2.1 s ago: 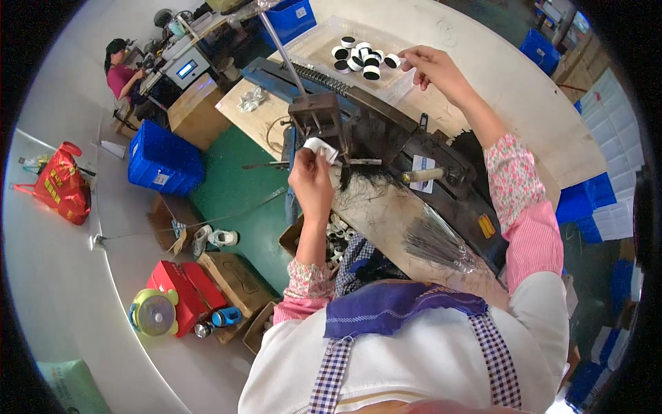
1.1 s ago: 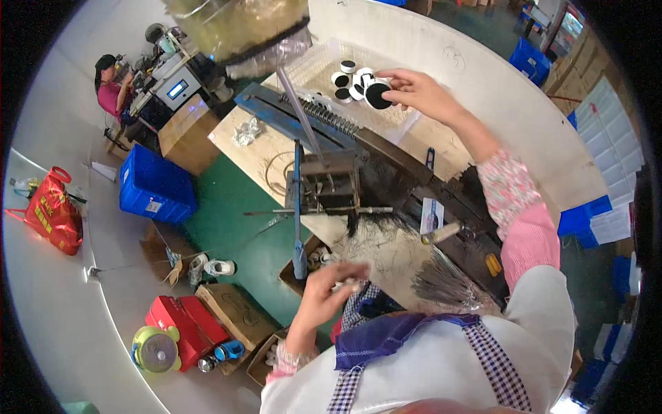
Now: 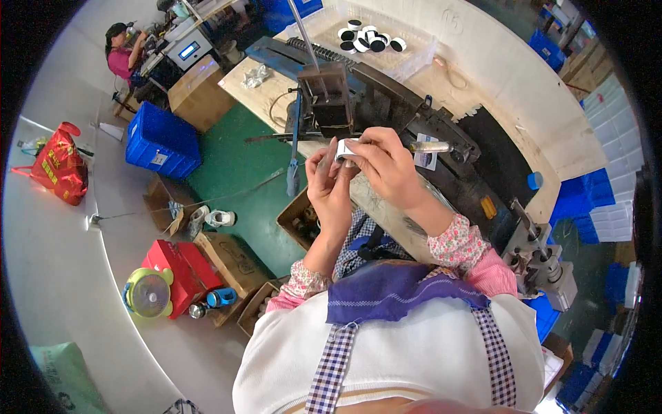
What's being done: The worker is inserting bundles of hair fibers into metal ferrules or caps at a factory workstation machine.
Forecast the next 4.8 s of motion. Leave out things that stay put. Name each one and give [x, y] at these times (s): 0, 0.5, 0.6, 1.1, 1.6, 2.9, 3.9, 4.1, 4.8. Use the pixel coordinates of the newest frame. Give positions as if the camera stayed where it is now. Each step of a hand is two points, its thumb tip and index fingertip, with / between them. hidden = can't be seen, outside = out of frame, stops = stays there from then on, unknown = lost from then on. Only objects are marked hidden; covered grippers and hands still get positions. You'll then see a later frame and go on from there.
black fiber bundle in white wrap: [345, 151] [352, 161] [349, 164] [337, 154] [341, 149] [324, 106] stops
weighted metal press rod: [305, 36] [305, 36] [305, 36] [305, 36] [305, 36] [295, 11] [307, 48] stops
left hand: [347, 165]/[332, 141] [330, 162]/[332, 155] [334, 167]/[338, 168] [323, 161]/[323, 158] [328, 157]/[327, 155] [312, 110]/[313, 113] [318, 106]/[313, 114] [319, 104]/[313, 110] [324, 106]/[323, 105]
right hand: [354, 159]/[352, 143] [359, 182]/[347, 140] [356, 186]/[343, 146] [343, 176]/[332, 137] [351, 165]/[331, 128] outside [428, 26]/[410, 26] [475, 46]/[459, 45] [413, 233]/[408, 205]

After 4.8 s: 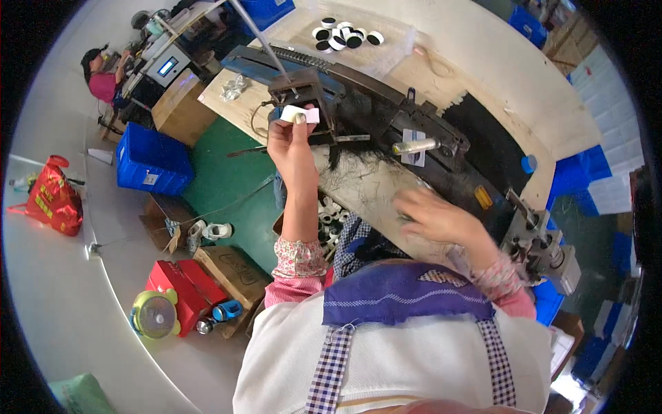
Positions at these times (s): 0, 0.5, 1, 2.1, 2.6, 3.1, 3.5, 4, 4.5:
black fiber bundle in white wrap: [300, 115] [297, 213] hidden hidden hidden hidden hidden hidden hidden
small white card: [414, 147] [414, 147] [384, 159] [312, 141] [319, 134] stops
left hand: [299, 114]/[298, 113] [298, 219]/[292, 216] [319, 155]/[327, 154] [314, 155]/[319, 155] [314, 155]/[317, 155] [318, 147]/[323, 149] [308, 142]/[316, 147] [306, 124]/[313, 133] [314, 151]/[316, 154]
right hand: [406, 232]/[398, 203] [415, 171]/[415, 151] [405, 177]/[399, 165] [334, 144]/[319, 131] [363, 179]/[355, 164] [423, 245]/[422, 237] [420, 241]/[415, 234] [424, 253]/[416, 246] [435, 245]/[430, 238]

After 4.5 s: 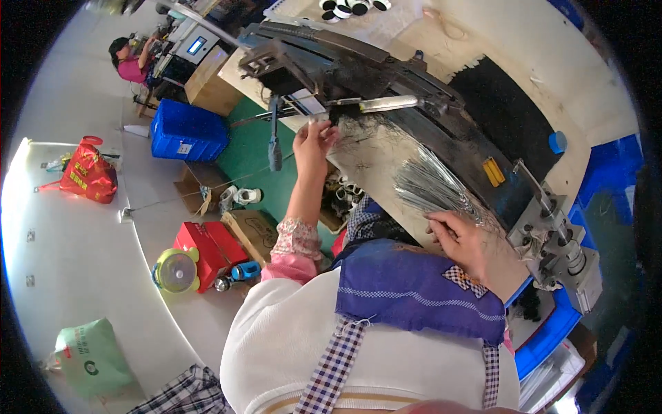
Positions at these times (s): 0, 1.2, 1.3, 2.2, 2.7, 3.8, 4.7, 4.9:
flat gray metal plate: hidden hidden hidden hidden hidden [535, 296] [543, 206] [505, 156]
bundle of bent metal wires: [434, 189] [434, 189] [434, 189] [436, 204] [437, 208] [446, 204] stops
thin bent metal wire: hidden hidden hidden hidden [458, 255] hidden [507, 166] hidden
left hand: [315, 119]/[319, 122] [315, 113]/[318, 114] [320, 121]/[328, 125] [422, 213]/[445, 187] [425, 218]/[447, 185] [279, 145]/[255, 128] [495, 163]/[499, 161] [484, 141]/[492, 138]
right hand: [433, 225]/[428, 217] [298, 104]/[323, 90] [315, 153]/[328, 131] [452, 237]/[470, 222] [462, 276]/[470, 264] [527, 281]/[531, 279] [537, 199]/[543, 194] [515, 168]/[517, 160]

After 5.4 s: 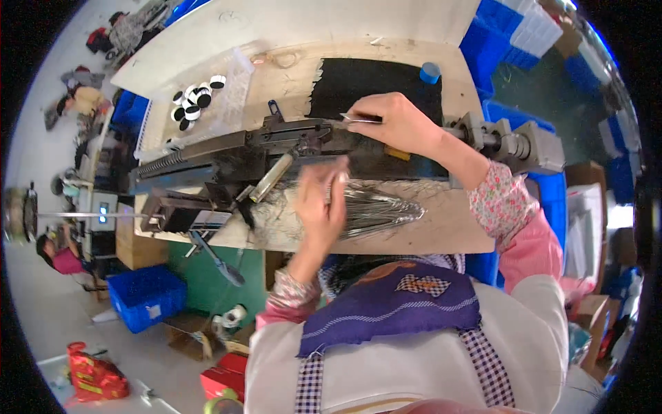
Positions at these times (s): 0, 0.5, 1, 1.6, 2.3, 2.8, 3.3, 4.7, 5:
flat gray metal plate: [359, 118] [340, 128] [371, 140] [397, 151] [411, 202] [361, 119] [371, 104] [352, 121] [354, 127]
yellow plastic holder: [397, 153] [398, 152] [399, 151] [399, 163] [388, 149] [378, 137] [361, 132] [356, 137] [354, 139]
thin bent metal wire: hidden hidden [366, 136] [366, 136] [368, 136] [374, 137] [381, 138] stops
silver clamp handle: [272, 177] [334, 175] [332, 186] stops
left hand: [345, 174]/[342, 163] [348, 170]/[350, 171] [227, 213]/[252, 213] [267, 198]/[277, 196] [371, 131]/[381, 144] [363, 136]/[375, 145] [345, 135]/[372, 140] [306, 146]/[356, 132] [300, 150]/[349, 132]
right hand: [355, 128]/[354, 116] [346, 136]/[345, 126] [413, 154]/[408, 136] [406, 157]/[408, 146] [423, 205]/[419, 193] [374, 130]/[370, 132] [365, 122]/[358, 120] [370, 122]/[361, 115] [373, 126]/[361, 117]

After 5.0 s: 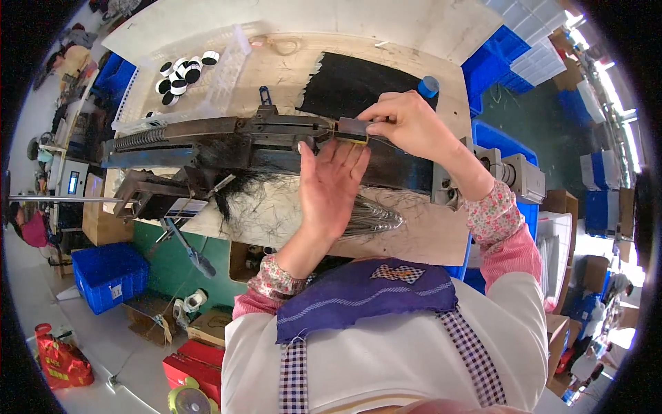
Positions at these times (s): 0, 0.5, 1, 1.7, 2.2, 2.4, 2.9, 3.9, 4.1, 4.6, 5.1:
flat gray metal plate: [354, 127] [353, 127] [353, 129] [353, 129] [357, 128] [374, 98] [385, 135] [399, 189] [436, 188] [404, 140] [374, 154]
yellow plastic holder: [351, 139] [350, 138] [350, 137] [350, 137] [352, 135] [351, 132] [342, 132] [364, 170] stops
silver clamp handle: [331, 185] [331, 185] [331, 185] [331, 185] [331, 185] [331, 185] [331, 185] [331, 185] [331, 185] [331, 185] [264, 163]
blue-handled lever: [203, 263] [203, 263] [203, 263] [203, 263] [203, 263] [203, 263] [203, 263] [167, 273] [176, 270] [205, 262] [205, 262]
left hand: [298, 142]/[348, 131] [303, 140]/[351, 134] [304, 144]/[348, 136] [300, 143]/[348, 134] [302, 141]/[349, 131] [303, 144]/[348, 135] [317, 132]/[349, 132] [176, 269]/[148, 272] [229, 232]/[194, 224] [320, 204]/[325, 202] [228, 174]/[231, 172]
right hand: [373, 129]/[362, 118] [376, 132]/[365, 125] [375, 129]/[367, 124] [374, 132]/[367, 124] [379, 133]/[371, 126] [386, 117]/[382, 104] [376, 149]/[372, 128] [413, 200]/[410, 191] [461, 186]/[460, 180] [415, 151]/[409, 139] [398, 159]/[388, 150]

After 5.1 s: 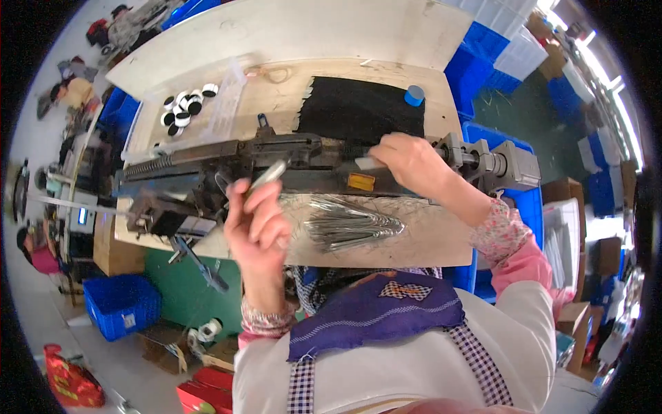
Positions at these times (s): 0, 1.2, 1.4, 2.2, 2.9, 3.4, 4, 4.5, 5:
flat gray metal plate: [369, 162] [352, 136] [338, 138] hidden hidden [355, 125] [360, 122] [343, 142] [354, 139]
yellow plastic holder: [361, 182] [361, 182] [361, 182] [365, 169] [459, 188] [346, 142] [346, 146] [350, 151] [344, 145]
thin bent metal wire: [222, 183] hidden hidden [373, 139] [359, 146] [367, 146] [380, 147] stops
silver clamp handle: [267, 177] [265, 189] [272, 184] [324, 191] [324, 191] [324, 191] hidden hidden hidden
left hand: [234, 187]/[237, 184] [318, 172]/[321, 174] [277, 165]/[307, 177] [223, 205]/[243, 207] [370, 146]/[376, 160] [348, 149]/[359, 158] [307, 146]/[356, 136] [308, 156]/[354, 145] [304, 150]/[354, 139]
right hand: [393, 165]/[383, 157] [347, 145]/[345, 134] [337, 147]/[338, 139] [366, 163]/[375, 156] [458, 171]/[461, 174] [361, 142]/[352, 137] [377, 128]/[365, 105] [362, 140]/[357, 136] [373, 137]/[368, 132]

